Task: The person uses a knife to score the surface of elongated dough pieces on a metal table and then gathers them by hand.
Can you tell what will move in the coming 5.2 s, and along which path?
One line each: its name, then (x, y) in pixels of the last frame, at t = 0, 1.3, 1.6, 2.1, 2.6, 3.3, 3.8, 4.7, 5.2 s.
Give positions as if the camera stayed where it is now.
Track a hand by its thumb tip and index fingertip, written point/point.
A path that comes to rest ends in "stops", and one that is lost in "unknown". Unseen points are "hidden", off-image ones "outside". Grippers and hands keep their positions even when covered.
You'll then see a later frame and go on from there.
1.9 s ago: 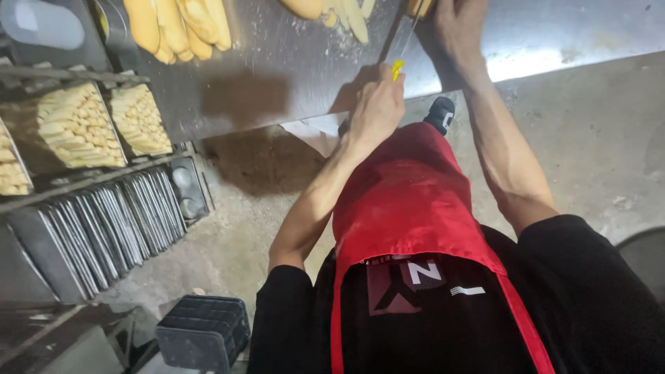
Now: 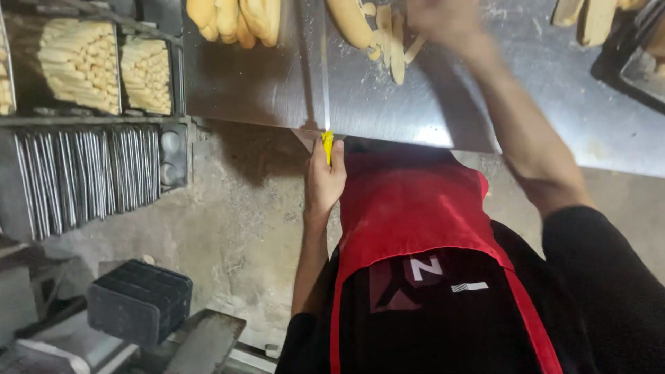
yellow-handled knife: (326, 93) (212, 156) (231, 129) (355, 105) (368, 94) (326, 123) (274, 107) (300, 96) (321, 103)
bunch of elongated bread rolls: (350, 21) (318, 22) (386, 35) (506, 78) (484, 67) (433, 30) (338, 8) (527, 63) (484, 59)
left hand: (338, 142)/(332, 138) (245, 192)/(244, 190) (260, 177)/(259, 171) (355, 157)/(349, 151) (367, 148)/(358, 146) (333, 160)/(325, 155) (290, 156)/(284, 150) (313, 144)/(309, 139) (336, 152)/(333, 150)
right hand: (391, 1)/(399, 15) (276, 4)/outside (368, 10)/(356, 6) (531, 66)/(506, 55) (489, 63)/(488, 54) (424, 42)/(443, 16) (317, 6)/outside (473, 61)/(500, 25) unknown

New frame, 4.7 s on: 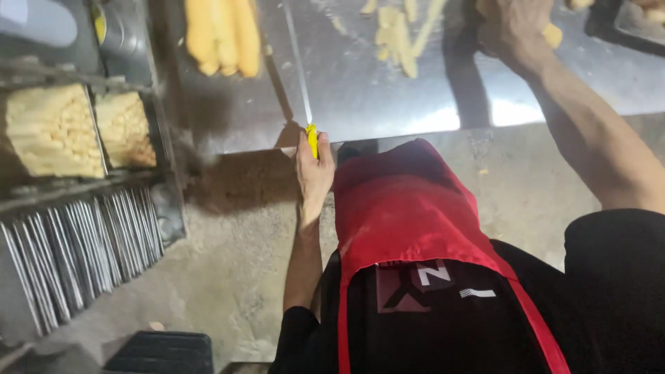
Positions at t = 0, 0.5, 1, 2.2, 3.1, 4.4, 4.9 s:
yellow-handled knife: (303, 88) (326, 92) (339, 102) (397, 63) (392, 88) (362, 84) (385, 77)
bunch of elongated bread rolls: (516, 23) (476, 26) (439, 30) (433, 30) (433, 34) (449, 34) (436, 29)
left hand: (323, 135)/(318, 131) (347, 137)/(343, 137) (355, 137)/(341, 132) (392, 92)/(378, 72) (381, 126)/(378, 116) (360, 124)/(354, 124) (380, 112)/(371, 107)

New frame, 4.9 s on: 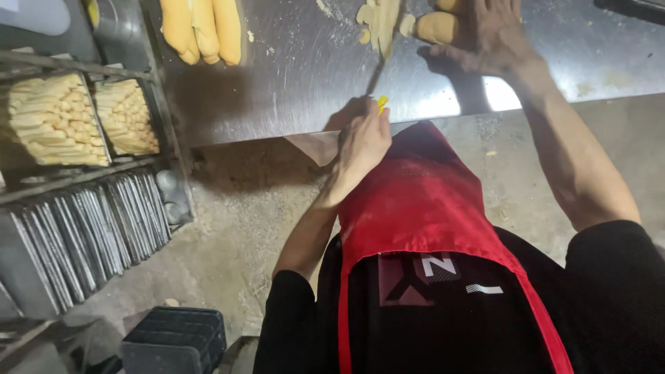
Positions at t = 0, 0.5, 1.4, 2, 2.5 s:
yellow-handled knife: (391, 75) (395, 66) (412, 64) (412, 48) (368, 84)
bunch of elongated bread rolls: (447, 21) (447, 28) (439, 31) (458, 23) (477, 15)
left hand: (385, 112)/(376, 105) (393, 99)/(382, 94) (405, 99)/(403, 90) (405, 75)/(405, 73) (367, 122)/(360, 118)
right hand: (438, 55)/outside (433, 60)/(465, 0) (443, 45)/(454, 24) unknown

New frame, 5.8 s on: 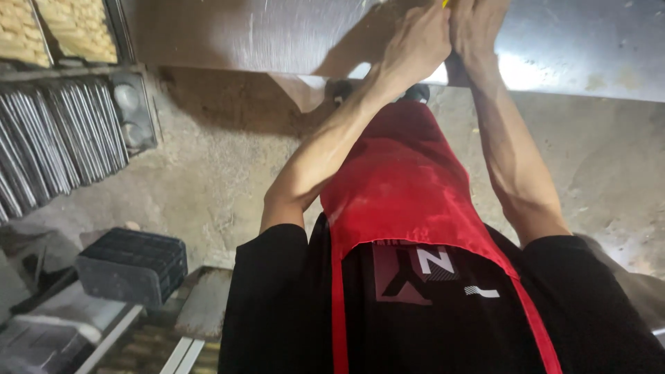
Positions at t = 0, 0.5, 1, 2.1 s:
yellow-handled knife: (445, 4) (418, 45) (385, 68) (438, 34)
left hand: (447, 15)/(444, 10) (415, 73)/(408, 61) (380, 104)/(371, 93) (426, 71)/(417, 48)

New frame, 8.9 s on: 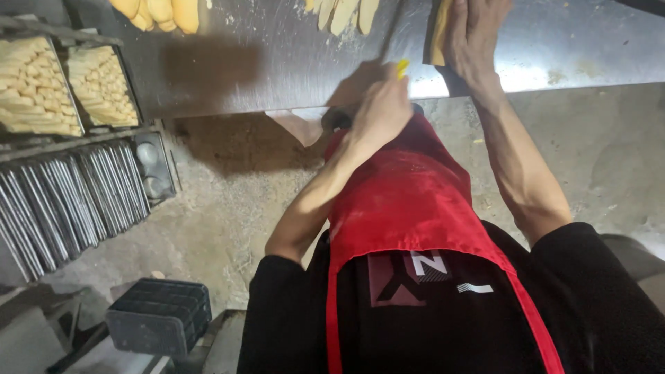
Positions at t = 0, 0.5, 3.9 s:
yellow-handled knife: (406, 50) (421, 44) (411, 54)
bunch of elongated bread rolls: (438, 37) (431, 45) (421, 23)
left hand: (405, 80)/(396, 74) (416, 73)/(406, 63) (410, 87)/(403, 73)

